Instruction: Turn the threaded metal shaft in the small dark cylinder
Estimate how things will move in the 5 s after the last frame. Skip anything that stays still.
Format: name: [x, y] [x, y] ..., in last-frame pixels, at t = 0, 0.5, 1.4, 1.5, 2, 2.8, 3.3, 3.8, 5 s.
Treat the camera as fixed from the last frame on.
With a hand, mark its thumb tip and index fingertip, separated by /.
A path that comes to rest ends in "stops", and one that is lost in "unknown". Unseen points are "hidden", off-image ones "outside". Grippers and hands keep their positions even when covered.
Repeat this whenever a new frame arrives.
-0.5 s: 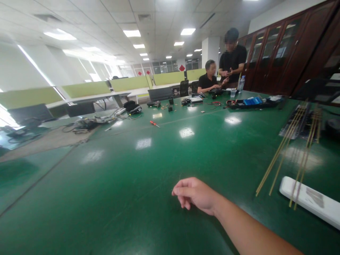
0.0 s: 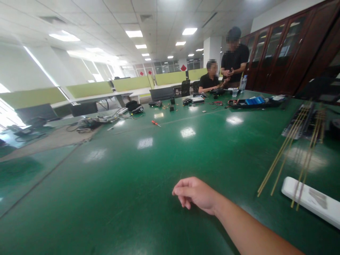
right hand: [173, 192]/[175, 196] [178, 195]/[175, 183] [180, 195]/[175, 192] [179, 195]/[175, 193] [178, 195]/[175, 194] [178, 193]/[176, 193] [178, 193]/[176, 193] [177, 192]/[176, 192] [179, 189]/[180, 190]

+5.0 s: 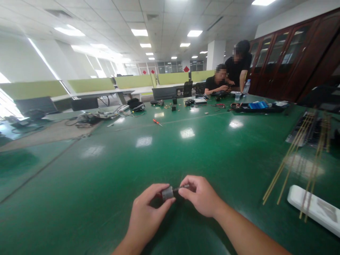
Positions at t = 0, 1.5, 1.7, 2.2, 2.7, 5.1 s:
right hand: [180, 191]/[182, 193] [183, 188]/[184, 188] [183, 187]/[184, 188] [184, 186]/[185, 187] [184, 186]/[186, 187] [177, 196]/[178, 191]

